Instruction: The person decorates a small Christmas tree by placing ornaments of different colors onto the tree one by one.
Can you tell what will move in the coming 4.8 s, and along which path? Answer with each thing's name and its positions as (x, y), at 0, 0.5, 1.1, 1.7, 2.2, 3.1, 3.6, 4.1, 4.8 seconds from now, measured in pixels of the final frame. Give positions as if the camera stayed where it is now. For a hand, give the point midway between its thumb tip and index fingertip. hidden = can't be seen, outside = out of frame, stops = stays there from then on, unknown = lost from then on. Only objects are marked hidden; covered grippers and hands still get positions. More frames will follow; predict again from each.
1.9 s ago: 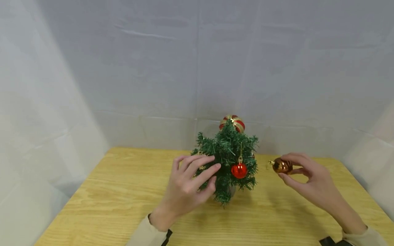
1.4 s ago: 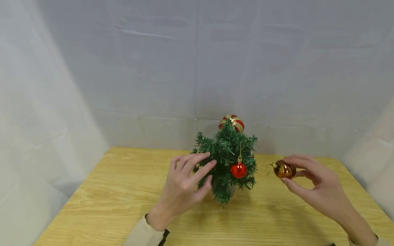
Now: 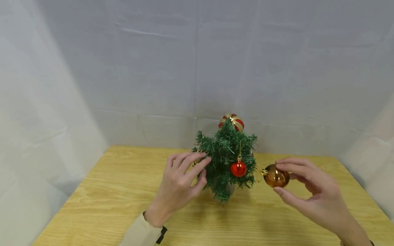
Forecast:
shiny bronze ball ornament: (276, 176) (267, 179) (254, 178) (246, 182) (245, 184) (256, 190) (258, 197) (255, 194) (249, 193)
left hand: (202, 163) (202, 163) (208, 167) (221, 178) (220, 182) (216, 181) (219, 183) (220, 183) (217, 180)
right hand: (270, 177) (261, 180) (247, 179) (239, 183) (238, 185) (243, 190) (237, 189) (228, 186) (225, 185)

